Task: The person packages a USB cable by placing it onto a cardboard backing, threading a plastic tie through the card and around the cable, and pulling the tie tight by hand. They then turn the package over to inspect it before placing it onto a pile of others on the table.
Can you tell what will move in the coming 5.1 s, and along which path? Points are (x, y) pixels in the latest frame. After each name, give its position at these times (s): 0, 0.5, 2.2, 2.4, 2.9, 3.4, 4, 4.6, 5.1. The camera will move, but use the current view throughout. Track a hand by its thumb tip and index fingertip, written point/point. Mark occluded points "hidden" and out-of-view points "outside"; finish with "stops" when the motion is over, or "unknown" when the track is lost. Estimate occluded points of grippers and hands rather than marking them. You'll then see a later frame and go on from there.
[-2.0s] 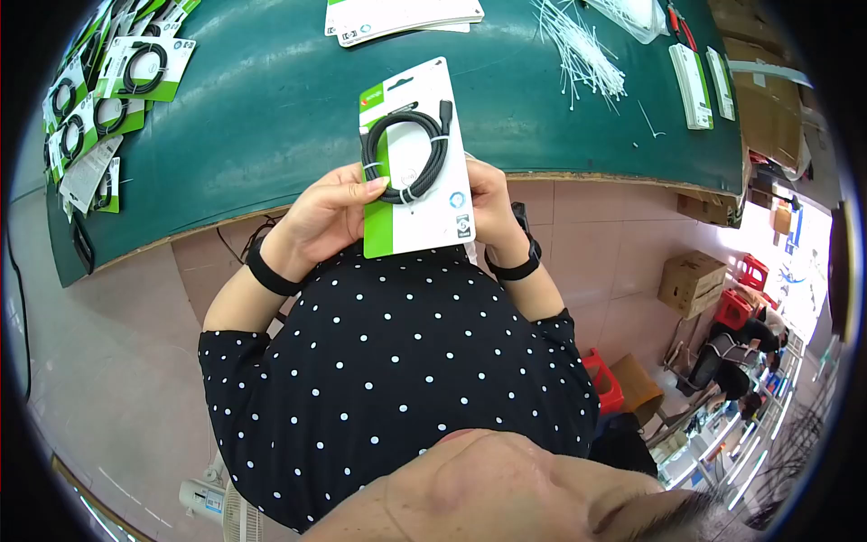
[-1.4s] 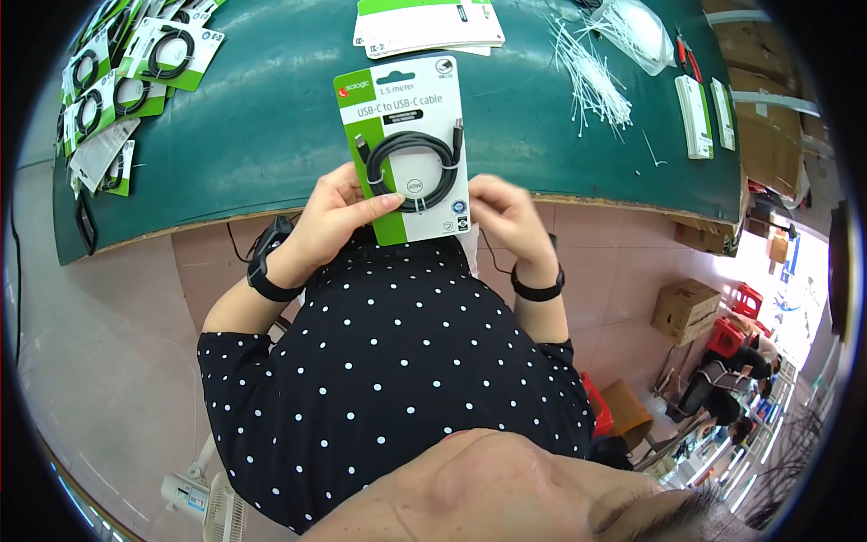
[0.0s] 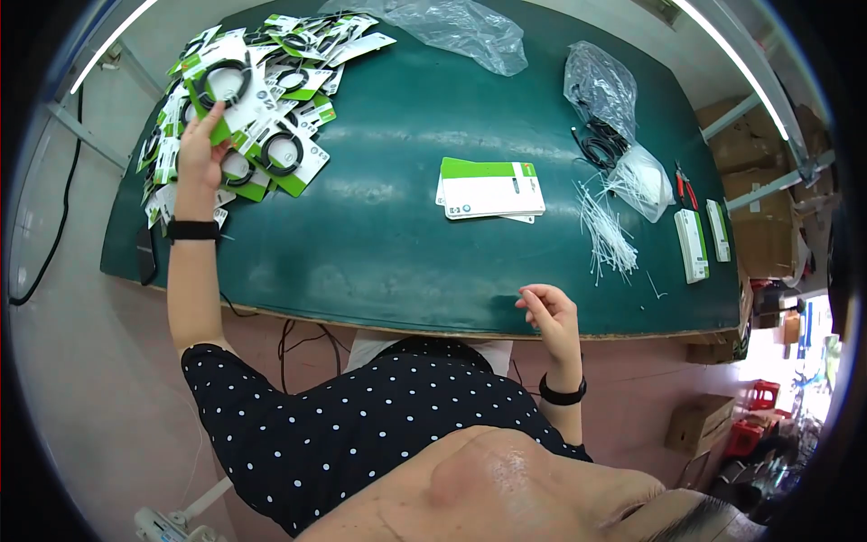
packaged USB cable on card: (225, 84) (198, 75) hidden hidden hidden hidden hidden hidden hidden
coiled black USB cable: (597, 146) (597, 146) (597, 146) (597, 146) (597, 146) (565, 147) (518, 236) (512, 276) (494, 295)
green and white backing card: (492, 188) (492, 188) (492, 189) (496, 213) stops
stack of backing cards: (489, 191) (489, 191) (489, 191) (493, 215) stops
left hand: (218, 103)/(219, 106) (206, 80)/(201, 82) (504, 197)/(500, 163) (509, 200)/(506, 172) (581, 164)/(590, 137) (561, 160)/(558, 153) (513, 251)/(511, 251) (477, 273)/(476, 258) (486, 288)/(483, 295)

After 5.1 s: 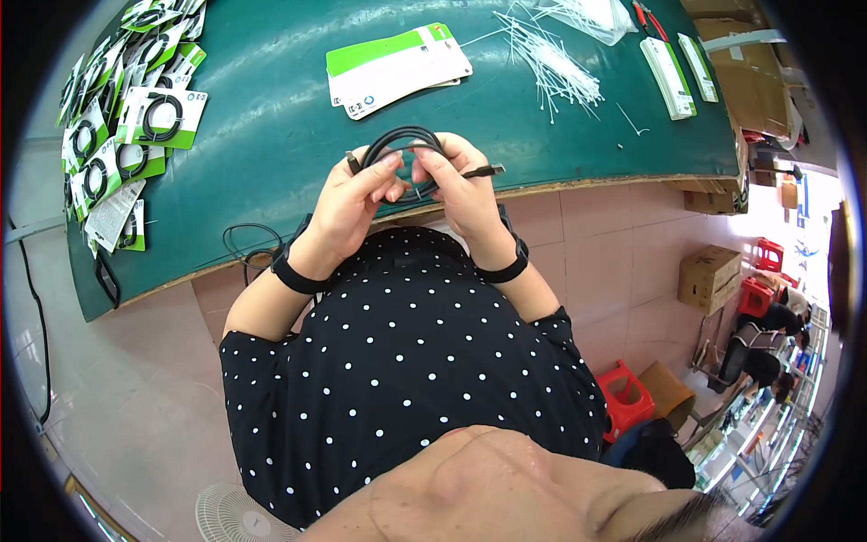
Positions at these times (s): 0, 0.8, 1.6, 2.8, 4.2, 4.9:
coiled black USB cable: (404, 163) (412, 178) (410, 173) (385, 188) (400, 242) (392, 190)
left hand: (392, 157)/(392, 166) (376, 145)/(378, 170) (402, 179)/(406, 191) (359, 146)/(363, 184) (415, 296)/(390, 266) (347, 146)/(354, 191)
right hand: (422, 150)/(415, 151) (402, 163)/(401, 171) (424, 164)/(416, 167) (396, 175)/(405, 197) (418, 209)/(426, 196) (434, 219)/(440, 205)

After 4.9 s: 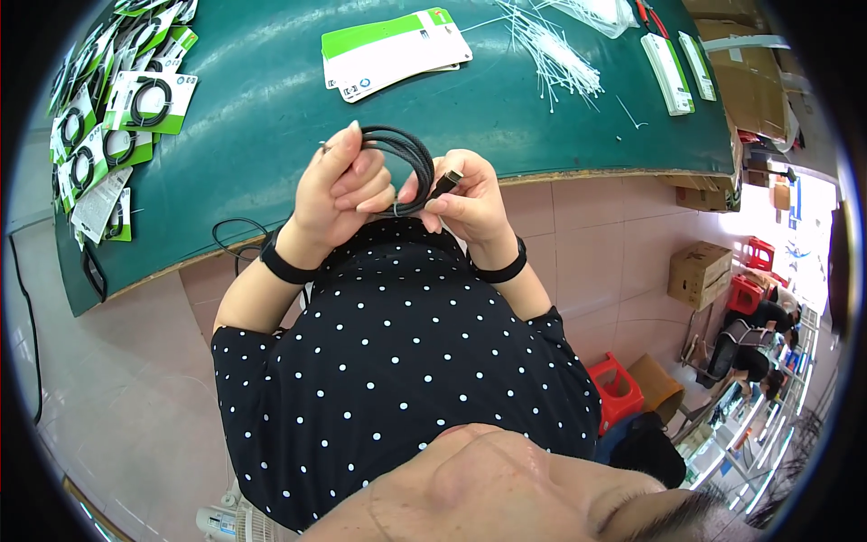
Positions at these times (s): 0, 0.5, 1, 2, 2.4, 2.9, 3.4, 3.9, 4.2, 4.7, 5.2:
coiled black USB cable: (390, 171) (439, 110) (372, 133) (409, 174) (413, 184) (467, 158) (518, 142) (439, 125) (413, 143) stops
green and white backing card: (396, 53) (396, 53) (396, 53) (396, 53) (396, 53) (396, 53) (400, 50) (427, 141) (421, 145) stops
left hand: (342, 127)/(348, 173) (369, 118)/(390, 123) (319, 114)/(339, 138) (376, 131)/(376, 171) (398, 139)/(380, 175) (433, 93)/(437, 99) (397, 93)/(412, 68) (422, 190)/(432, 172) (414, 197)/(416, 185) stops
right hand: (431, 204)/(438, 190) (433, 146)/(441, 143) (438, 153)/(437, 131) (407, 167)/(397, 169) (415, 167)/(423, 194) (500, 139)/(490, 178) (552, 131)/(538, 163) (449, 113)/(450, 138) (419, 136)/(424, 155) (444, 180)/(442, 160) (430, 181)/(429, 173)

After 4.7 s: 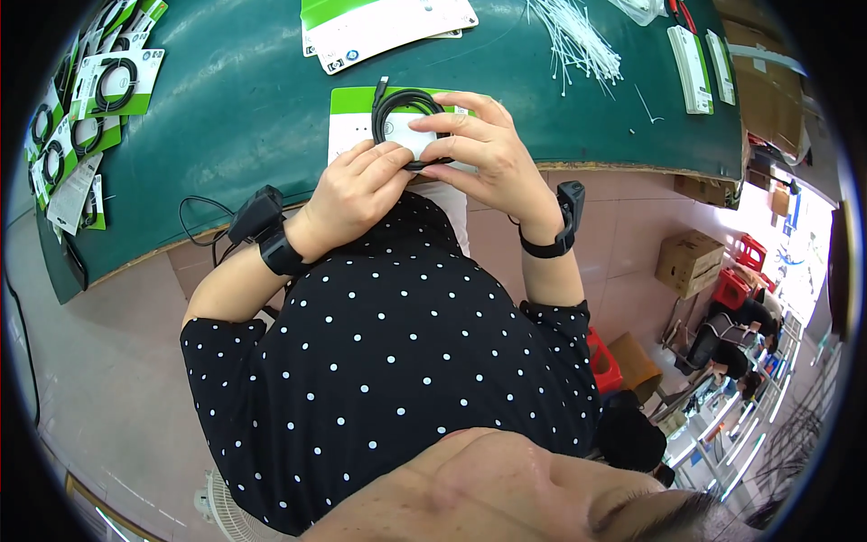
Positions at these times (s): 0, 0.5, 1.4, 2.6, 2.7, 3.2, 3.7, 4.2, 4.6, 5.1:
coiled black USB cable: (409, 127) (408, 122) (414, 122) (405, 113) (407, 113) (417, 107) (418, 101) hidden hidden hidden
green and white backing card: (408, 126) (410, 125) (412, 128) (417, 125) (419, 124) (433, 123) (442, 121) (393, 90) (415, 93) (412, 83)
white plastic zip tie: hidden hidden hidden hidden hidden hidden hidden (558, 69) (523, 129) (411, 142)
left hand: (399, 182)/(401, 172) (396, 181)/(401, 168) (398, 173)/(403, 159) (379, 166)/(396, 148) (380, 165)/(398, 148) (391, 158)/(411, 140) (388, 142)/(409, 130) (310, 121)/(307, 93) (342, 111)/(342, 84) (354, 107)/(352, 80)
right hand: (436, 166)/(434, 144) (419, 165)/(418, 157) (433, 170)/(423, 159) (428, 166)/(424, 148) (429, 167)/(425, 149) (435, 162)/(434, 145) (560, 69)/(568, 65) (562, 72)/(556, 71) (520, 126)/(520, 124) (419, 165)/(425, 165)

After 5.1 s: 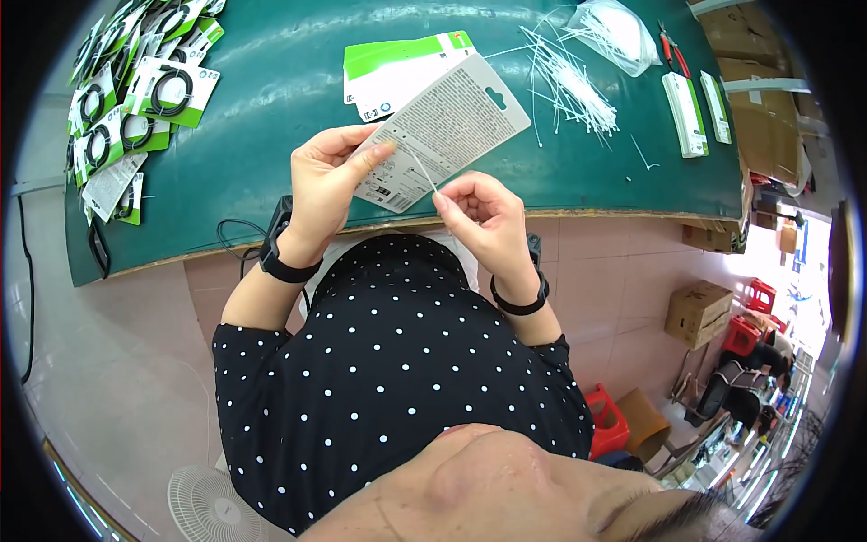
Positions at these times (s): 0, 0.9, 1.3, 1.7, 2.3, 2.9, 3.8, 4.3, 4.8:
coiled black USB cable: hidden hidden (399, 116) (395, 113) (389, 115) (394, 117) (393, 112) (402, 137) (402, 157)
green and white backing card: (433, 133) (421, 127) (420, 122) (420, 121) (426, 124) (424, 124) (419, 121) (446, 151) (439, 171)
white plastic zip tie: (431, 183) (426, 190) (417, 193) (417, 195) (421, 201) (418, 199) (414, 188) (404, 144) (405, 163)
left hand: (386, 150)/(385, 127) (376, 149)/(373, 124) (377, 150)/(376, 132) (380, 149)/(380, 132) (384, 154)/(387, 143) (378, 155)/(373, 135) (377, 153)/(376, 138) (393, 181)/(403, 172) (392, 197)/(406, 185)
right hand: (436, 203)/(441, 204) (427, 203)/(431, 202) (415, 197)/(422, 200) (413, 194)/(422, 201) (414, 199)/(424, 204) (409, 187)/(413, 190) (406, 184)/(416, 191) (421, 188)/(421, 170) (429, 197)/(429, 182)

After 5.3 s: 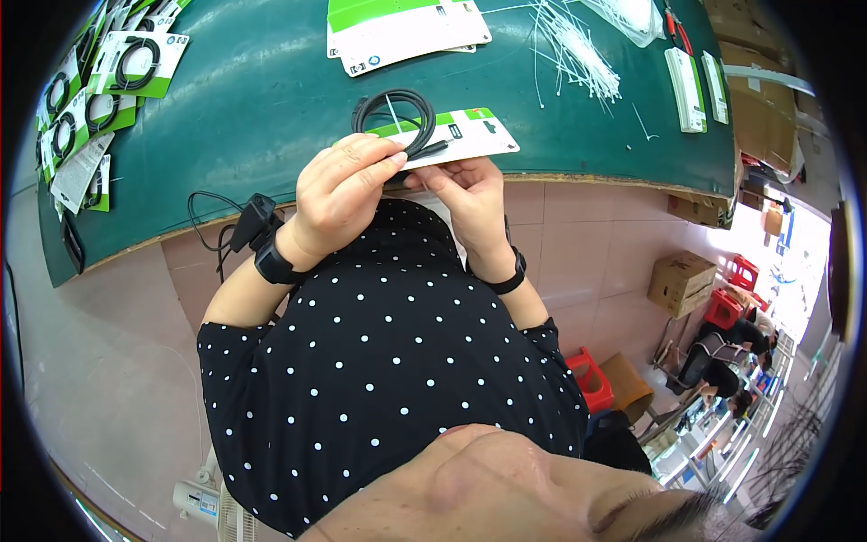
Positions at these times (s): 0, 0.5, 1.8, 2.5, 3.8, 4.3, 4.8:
coiled black USB cable: (394, 126) (425, 179) hidden hidden (418, 218) stops
green and white backing card: (432, 141) (443, 203) (431, 225) (434, 235) (441, 246) (438, 244) (431, 245)
white plastic zip tie: (398, 127) (423, 210) (424, 190) (429, 208) (435, 198) (432, 206) (436, 228)
left hand: (385, 163)/(397, 153) (391, 202)/(403, 186) (414, 199)/(418, 186) (425, 217)/(420, 202) (400, 253)/(407, 249) (398, 259)/(407, 249) (398, 271)/(413, 255)
right hand: (423, 167)/(419, 151) (532, 152)/(519, 144) (443, 193)/(442, 186) (448, 210)/(451, 203) (443, 196)/(451, 191) (438, 183)/(438, 178) (446, 211)/(450, 206)

